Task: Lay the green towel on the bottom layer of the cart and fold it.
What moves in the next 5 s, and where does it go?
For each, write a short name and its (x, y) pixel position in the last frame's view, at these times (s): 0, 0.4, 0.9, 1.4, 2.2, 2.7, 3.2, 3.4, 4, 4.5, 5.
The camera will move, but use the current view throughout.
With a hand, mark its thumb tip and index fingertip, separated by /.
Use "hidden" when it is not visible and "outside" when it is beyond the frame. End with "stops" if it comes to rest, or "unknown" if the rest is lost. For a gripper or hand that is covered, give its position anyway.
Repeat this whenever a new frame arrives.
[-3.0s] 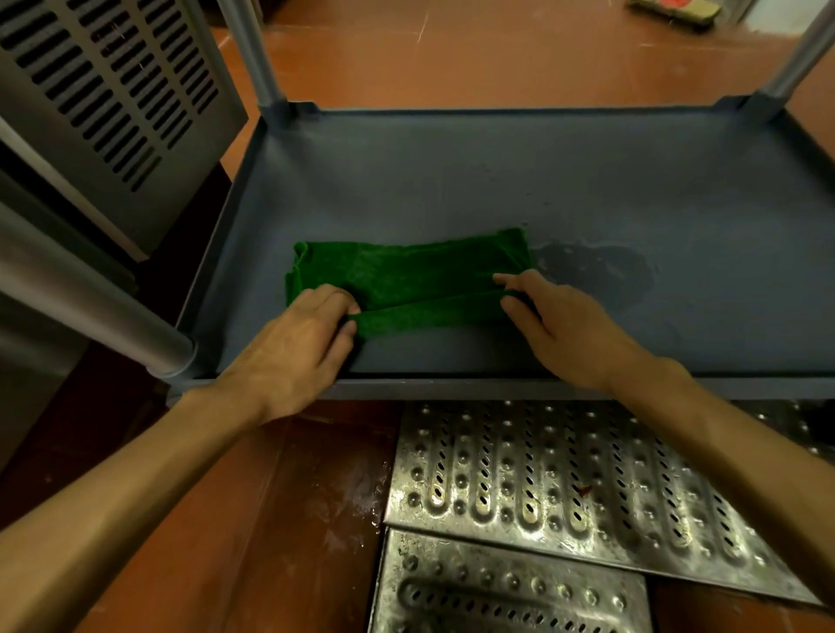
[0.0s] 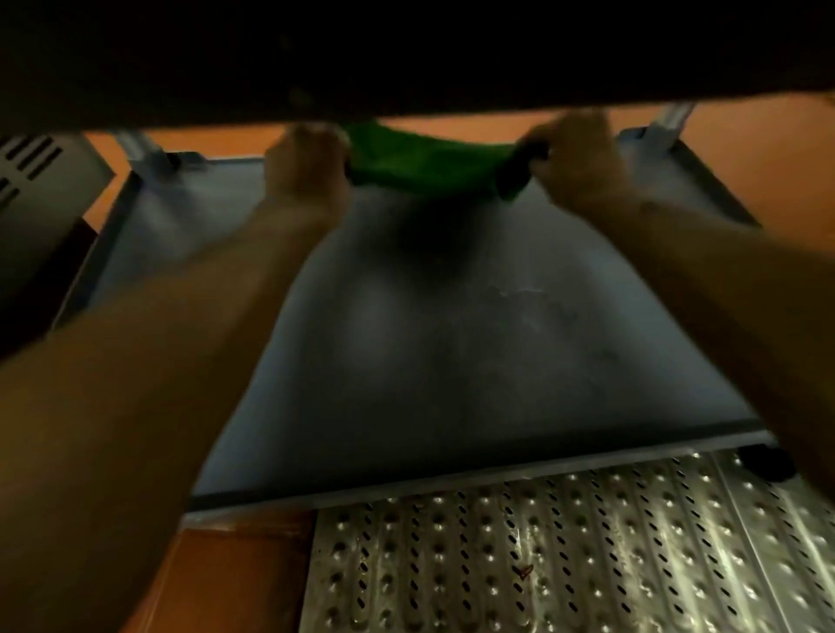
green towel: (433, 162) (425, 225) (456, 265) (483, 319) (507, 394) (508, 435) (467, 442) (436, 449) (288, 462) (203, 482) (355, 462)
left hand: (338, 169)/(333, 159) (351, 268)/(351, 254) (391, 304)/(404, 270) (407, 355)/(416, 336) (457, 423)/(454, 401) (422, 435)/(389, 465) (386, 413)/(369, 444) (345, 421)/(336, 449) (187, 444)/(177, 479) (104, 469)/(108, 489) (276, 444)/(274, 449)
right hand: (529, 171)/(513, 164) (543, 251)/(514, 223) (573, 294)/(543, 280) (614, 360)/(576, 342) (641, 429)/(604, 411) (625, 402)/(616, 429) (575, 387)/(528, 392) (541, 391)/(503, 403) (407, 414)/(389, 430) (270, 494)/(291, 468) (421, 468)/(407, 433)

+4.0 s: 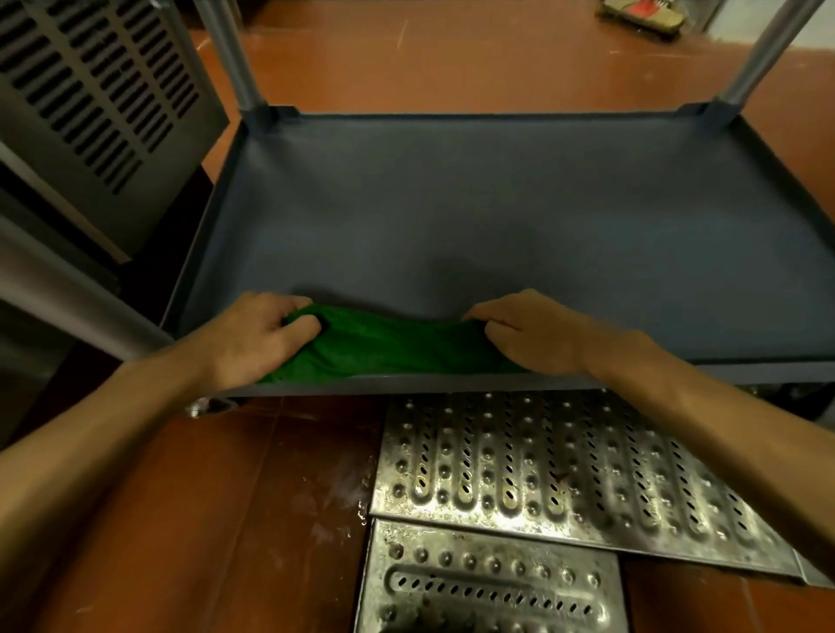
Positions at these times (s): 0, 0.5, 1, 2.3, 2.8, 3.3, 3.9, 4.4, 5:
green towel: (391, 343) (334, 345) (445, 346) (733, 335) (663, 240) (615, 174) (623, 207) (618, 238) (592, 292)
left hand: (326, 314)/(312, 343) (268, 324)/(261, 346) (393, 318)/(379, 335) (673, 321)/(641, 317) unknown
right hand: (485, 318)/(466, 335) (389, 352)/(394, 347) (499, 353)/(484, 333) outside unknown

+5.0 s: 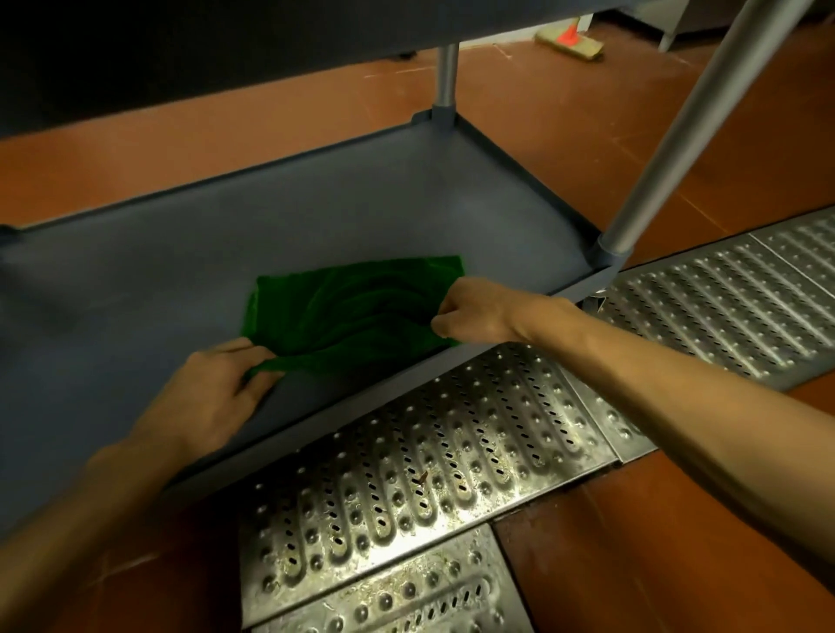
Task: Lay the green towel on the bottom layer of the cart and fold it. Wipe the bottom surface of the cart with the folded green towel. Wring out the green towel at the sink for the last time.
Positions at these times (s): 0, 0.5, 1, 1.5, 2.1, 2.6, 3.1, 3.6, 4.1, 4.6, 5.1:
green towel: (352, 315) (289, 333) (190, 337) (121, 314) (40, 370) (34, 458) outside hidden hidden hidden hidden
left hand: (270, 371)/(283, 372) (160, 401)/(190, 381) (73, 444)/(97, 411) (50, 428)/(62, 395) (37, 449)/outside (54, 462)/outside outside unknown
right hand: (434, 320)/(465, 325) (348, 364)/(361, 359) (212, 348)/(277, 357) (120, 318)/(204, 307) (59, 373)/(46, 342) (45, 428)/outside outside unknown

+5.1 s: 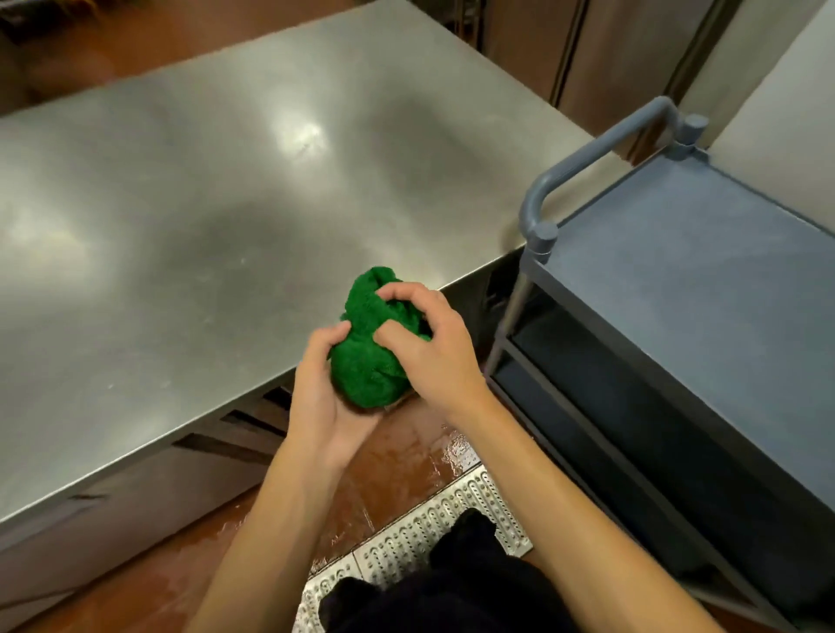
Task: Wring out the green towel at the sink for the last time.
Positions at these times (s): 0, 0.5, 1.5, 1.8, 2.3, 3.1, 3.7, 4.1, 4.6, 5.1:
green towel: (373, 339) (12, 505) outside outside outside outside outside outside outside outside
left hand: (356, 327)/(388, 316) outside/(50, 440) outside outside outside outside outside outside outside outside
right hand: (377, 333)/(370, 301) outside outside outside outside outside outside outside outside outside

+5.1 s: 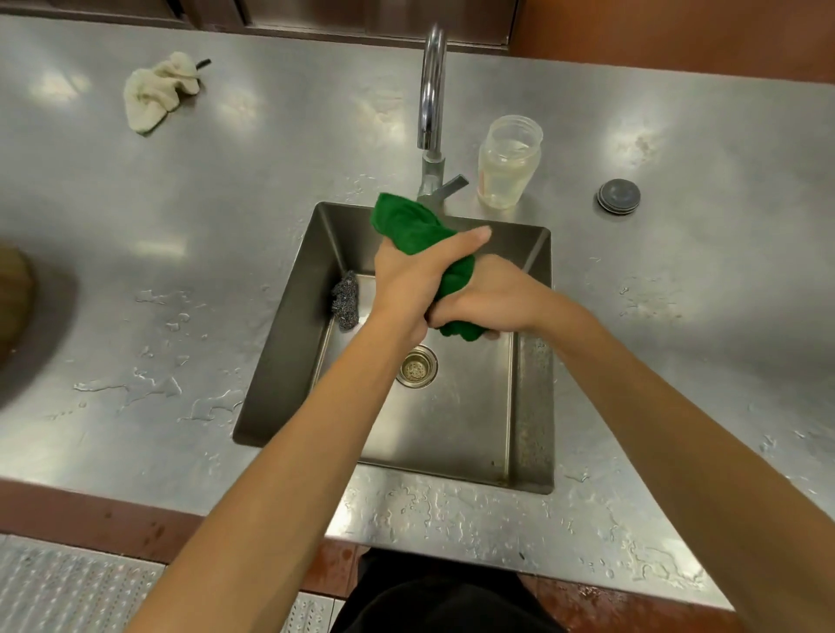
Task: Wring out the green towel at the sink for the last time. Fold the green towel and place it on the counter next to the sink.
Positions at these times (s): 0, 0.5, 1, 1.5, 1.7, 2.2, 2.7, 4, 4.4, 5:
green towel: (434, 258) (446, 266) (450, 237) (461, 256) (457, 259) (449, 298) (467, 319) (572, 396) (671, 449) (753, 438)
left hand: (485, 236)/(451, 236) (450, 239)/(456, 248) (473, 228)/(461, 227) (475, 251)/(476, 237) (472, 256)/(479, 246) (458, 281)/(446, 264) (452, 303)/(428, 285) (578, 341)/(570, 339) (674, 464)/(642, 382) outside
right hand: (435, 323)/(436, 317) (465, 296)/(482, 213) (431, 302)/(448, 290) (444, 341)/(458, 319) (445, 350)/(457, 324) (445, 331)/(454, 298) (478, 323)/(501, 310) (543, 486)/(593, 398) (745, 364)/(717, 372) (690, 470)/(708, 447)

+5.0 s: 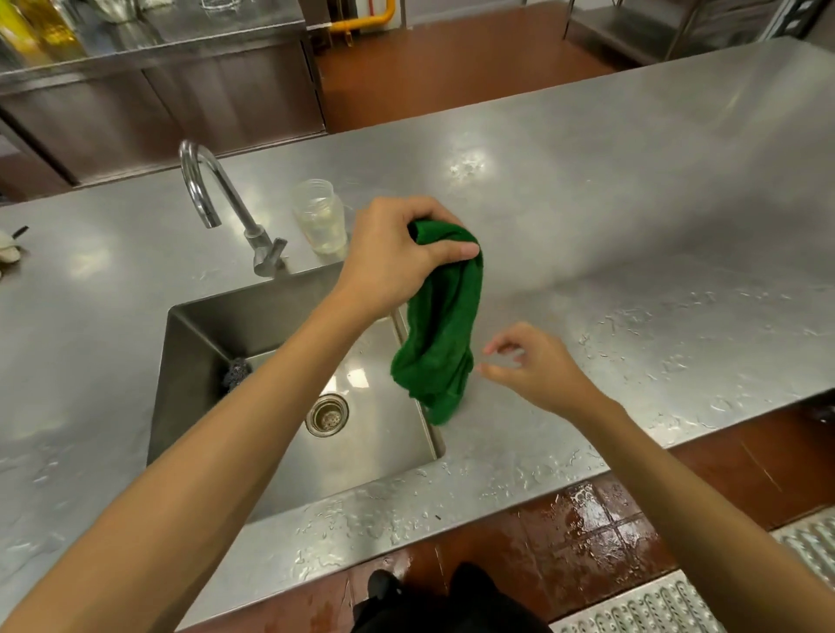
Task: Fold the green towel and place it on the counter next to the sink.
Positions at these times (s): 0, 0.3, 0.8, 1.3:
green towel: (441, 320) (437, 297) (473, 282) (520, 349)
left hand: (474, 246)/(461, 240) (469, 223)/(457, 218) (429, 206)/(412, 194) (468, 396)/(463, 375)
right hand: (472, 369)/(484, 350) (446, 362)/(463, 347) (547, 238)/(558, 224) (599, 390)/(607, 380)

